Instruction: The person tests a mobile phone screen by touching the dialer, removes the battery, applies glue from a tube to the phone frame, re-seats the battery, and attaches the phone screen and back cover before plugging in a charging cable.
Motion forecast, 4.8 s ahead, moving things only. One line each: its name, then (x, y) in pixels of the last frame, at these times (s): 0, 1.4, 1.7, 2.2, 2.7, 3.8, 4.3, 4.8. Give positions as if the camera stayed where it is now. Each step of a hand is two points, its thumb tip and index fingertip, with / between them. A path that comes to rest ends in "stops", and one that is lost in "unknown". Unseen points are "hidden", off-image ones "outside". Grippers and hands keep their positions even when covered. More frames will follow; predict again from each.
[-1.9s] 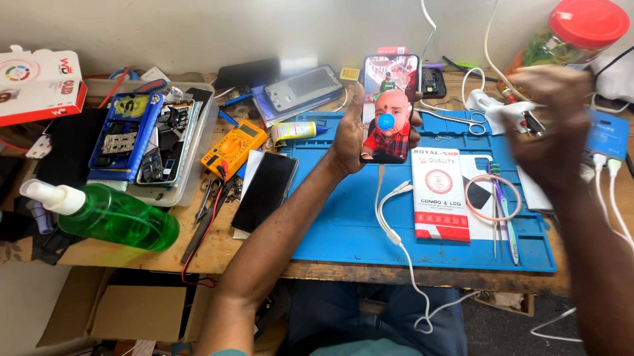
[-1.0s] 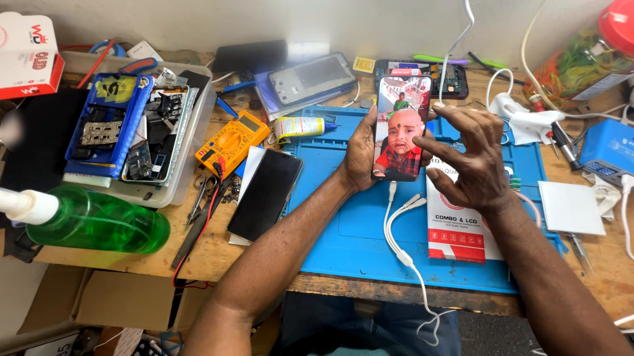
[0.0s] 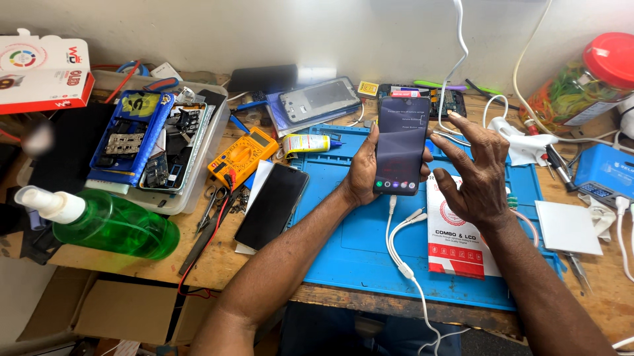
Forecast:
right hand: (432, 169)/(433, 138) (422, 176)/(419, 150) (408, 191)/(403, 169) (397, 205)/(391, 185) (410, 212)/(432, 140) (398, 206)/(402, 154) (412, 201)/(417, 155) (419, 193)/(424, 150)

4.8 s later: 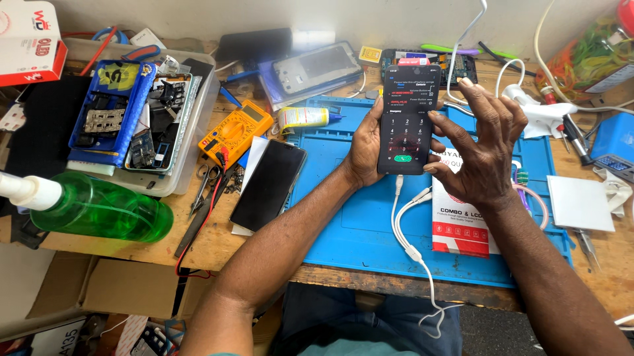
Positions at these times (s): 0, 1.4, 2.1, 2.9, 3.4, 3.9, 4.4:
left hand: (378, 94)/(436, 100) (377, 97)/(432, 105) (377, 98)/(432, 104) (376, 96)/(427, 102) (374, 95)/(426, 97) (372, 94)/(427, 99) (375, 96)/(418, 99)
right hand: (422, 167)/(428, 119) (427, 162)/(433, 116) (423, 164)/(429, 118) (406, 173)/(414, 116) (408, 169)/(412, 126) (411, 170)/(415, 124) (401, 181)/(401, 136)

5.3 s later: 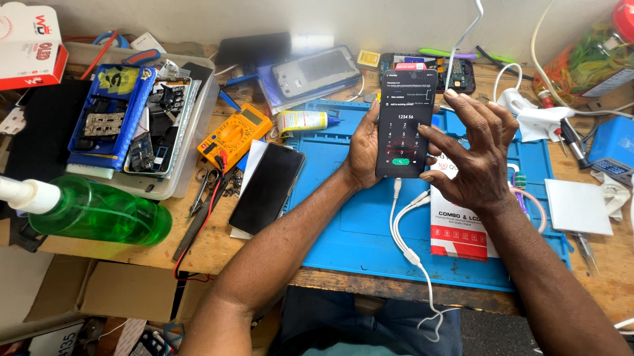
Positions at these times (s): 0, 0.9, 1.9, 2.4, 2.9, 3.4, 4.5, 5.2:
left hand: (375, 99)/(430, 101) (375, 102)/(419, 106) (374, 103)/(416, 105) (375, 101)/(425, 108) stops
right hand: (415, 177)/(419, 132) (404, 191)/(403, 150) (395, 202)/(392, 161) (409, 198)/(409, 159) (419, 202)/(420, 162) (416, 208)/(415, 170) stops

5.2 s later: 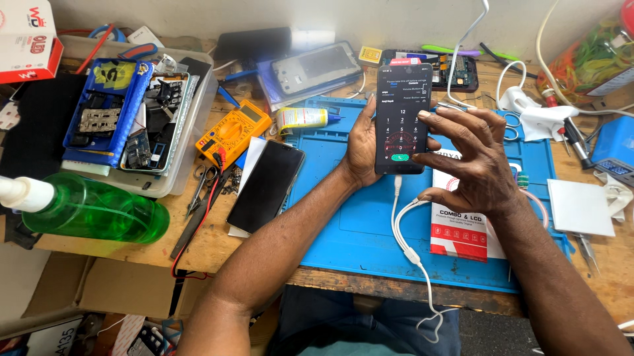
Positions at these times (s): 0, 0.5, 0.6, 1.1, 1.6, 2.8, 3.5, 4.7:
smartphone with red screen tab: (403, 119) (404, 119) (403, 119) (404, 119) (404, 120) (409, 125) (381, 95) (418, 132)
white multi-head charging cable: (411, 255) (411, 255) (411, 255) (411, 255) (411, 255) (411, 255) (418, 241) outside
left hand: (370, 95)/(427, 101) (371, 95)/(428, 101) (371, 95)/(427, 102) (371, 98)/(419, 96) (373, 99)/(423, 102) (379, 97)/(437, 110) (372, 79)/(407, 67) (398, 111)/(447, 116)
right hand: (414, 202)/(414, 165) (414, 202)/(415, 165) (415, 205)/(416, 167) (409, 217)/(411, 178) (404, 218)/(395, 171) (409, 178)/(413, 127) (400, 156)/(393, 176) (554, 302)/(569, 285)

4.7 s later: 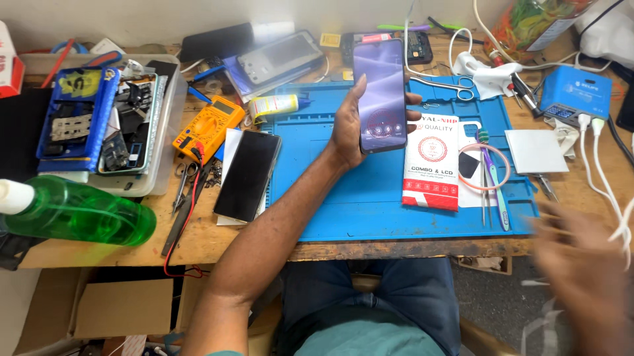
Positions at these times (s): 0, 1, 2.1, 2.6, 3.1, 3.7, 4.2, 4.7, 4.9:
smartphone with red screen tab: (381, 96) (445, 124) (384, 185) (381, 193) (400, 168) (376, 172) (375, 166) stops
red and white LCD box: (432, 161) (398, 153) (384, 191) (397, 201) stops
left hand: (361, 78)/(405, 79) (404, 112)/(415, 95) (347, 199)/(344, 154) (351, 209)/(353, 175) (353, 185)/(329, 146) (370, 155)/(373, 139) (374, 139)/(384, 132) stops
right hand: (521, 235)/(533, 219) (460, 140)/(458, 125) (401, 214)/(394, 192) (397, 208)/(396, 179) (410, 190)/(409, 170) (419, 156)/(409, 154) (403, 153)/(399, 149) stops

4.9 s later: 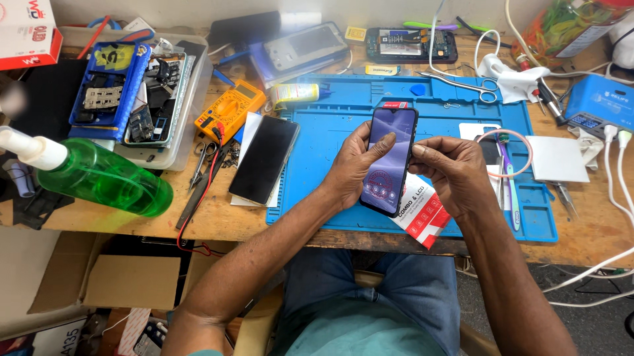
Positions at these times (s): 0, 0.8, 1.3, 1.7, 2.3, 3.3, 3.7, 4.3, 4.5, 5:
right hand: (419, 150)/(416, 149) (422, 154)/(418, 152) (421, 154)/(417, 153) (423, 155)/(419, 152) (420, 156)/(415, 152) (406, 161)/(403, 153) (408, 161)/(405, 154) (412, 161)/(408, 154) stops

